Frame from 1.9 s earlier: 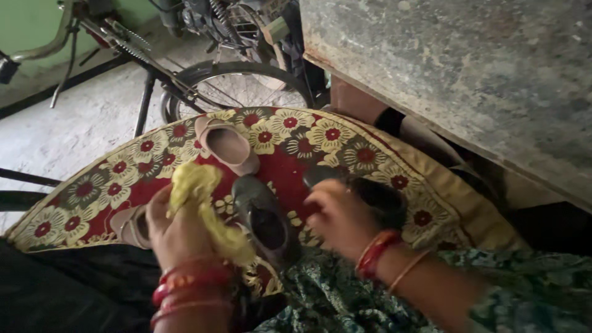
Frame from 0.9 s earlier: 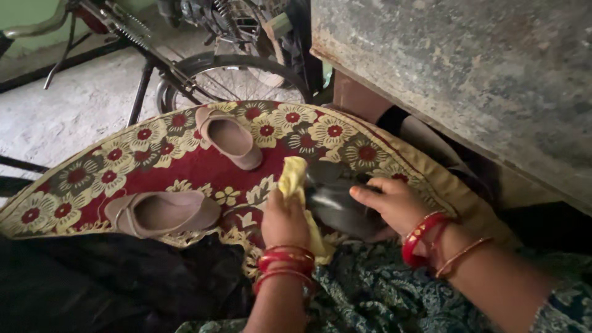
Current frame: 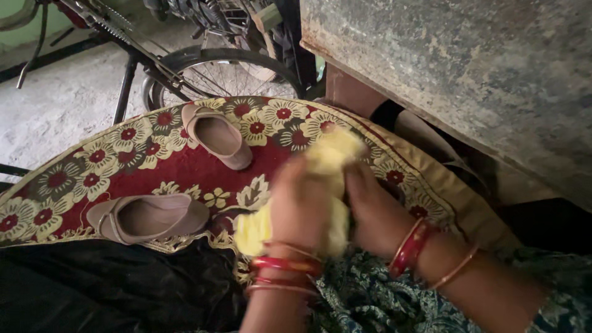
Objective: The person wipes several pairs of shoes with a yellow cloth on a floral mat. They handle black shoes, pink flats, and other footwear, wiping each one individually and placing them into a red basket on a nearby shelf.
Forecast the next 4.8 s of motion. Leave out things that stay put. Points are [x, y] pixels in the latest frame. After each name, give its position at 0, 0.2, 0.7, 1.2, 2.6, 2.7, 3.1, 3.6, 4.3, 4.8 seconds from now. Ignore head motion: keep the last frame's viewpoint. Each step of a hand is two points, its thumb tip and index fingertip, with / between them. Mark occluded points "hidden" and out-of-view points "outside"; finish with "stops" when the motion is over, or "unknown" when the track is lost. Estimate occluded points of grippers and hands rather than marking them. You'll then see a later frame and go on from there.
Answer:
black lace-up shoe: [320, 169] [320, 169] [320, 169] [320, 169] [320, 169] [320, 169] [346, 186] [343, 145] [324, 154] [330, 165]
black lace-up shoe: [338, 211] [340, 213] [341, 211] [326, 206] [341, 187] [324, 190] [279, 213] [296, 184] [282, 173] [293, 179]
yellow cloth: [326, 176] [314, 188] [257, 214] [268, 206] [248, 233] stops
left hand: [300, 172]/[306, 160] [307, 192]/[305, 194] [306, 184]/[315, 171] [269, 216]/[261, 210] [336, 193]/[337, 187] [344, 202]/[338, 191] [337, 249]/[333, 254] [332, 217]/[336, 218] [312, 197]/[275, 167] [321, 207]/[283, 175]
right hand: [339, 217]/[323, 182] [356, 218]/[327, 176] [347, 226]/[325, 181] [343, 221]/[339, 186] [342, 209]/[344, 176] [346, 206]/[342, 174] [395, 213]/[382, 209] [360, 176]/[365, 168] [328, 201]/[314, 174] [356, 196]/[346, 190]

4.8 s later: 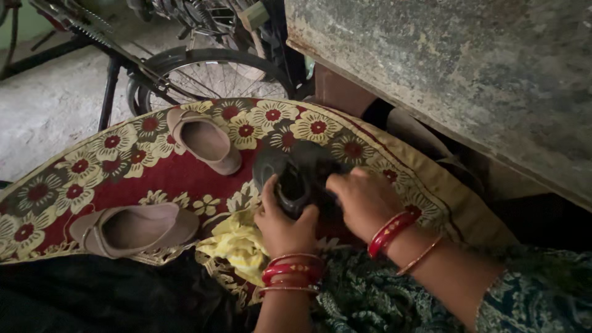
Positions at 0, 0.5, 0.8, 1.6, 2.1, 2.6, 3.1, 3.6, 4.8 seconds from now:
black lace-up shoe: [320, 166] [332, 153] stops
black lace-up shoe: [285, 180] [295, 184] [298, 155] stops
yellow cloth: [236, 244] [236, 244] [236, 244] [236, 244] [203, 237] [213, 157] [223, 178] [221, 182] [186, 221]
pink flat shoe: [204, 141] [204, 141] [204, 141] [223, 155] [264, 151] [274, 180] [266, 195] [264, 189] [257, 140]
pink flat shoe: [134, 229] [134, 229] [119, 239] [152, 194] [225, 162] stops
left hand: [312, 209]/[272, 178] [287, 207]/[258, 185] [213, 223]/[205, 228] [218, 206]/[223, 197] [269, 236]/[263, 212] [244, 178]/[224, 152] [224, 181]/[207, 176] [206, 186]/[200, 171] [274, 194]/[251, 142]
right hand: [346, 196]/[336, 191] [320, 189]/[306, 168] [244, 198]/[224, 180] [250, 182]/[249, 182] [286, 195]/[286, 179] [307, 201]/[292, 192] [310, 189]/[309, 191] [306, 182]/[306, 184] [287, 177]/[279, 152]

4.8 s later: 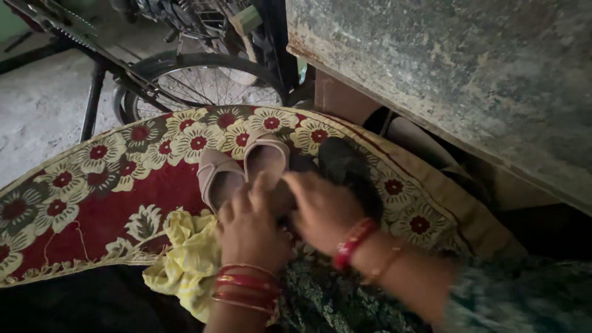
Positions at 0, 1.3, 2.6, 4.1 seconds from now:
black lace-up shoe: [303, 165] outside outside hidden

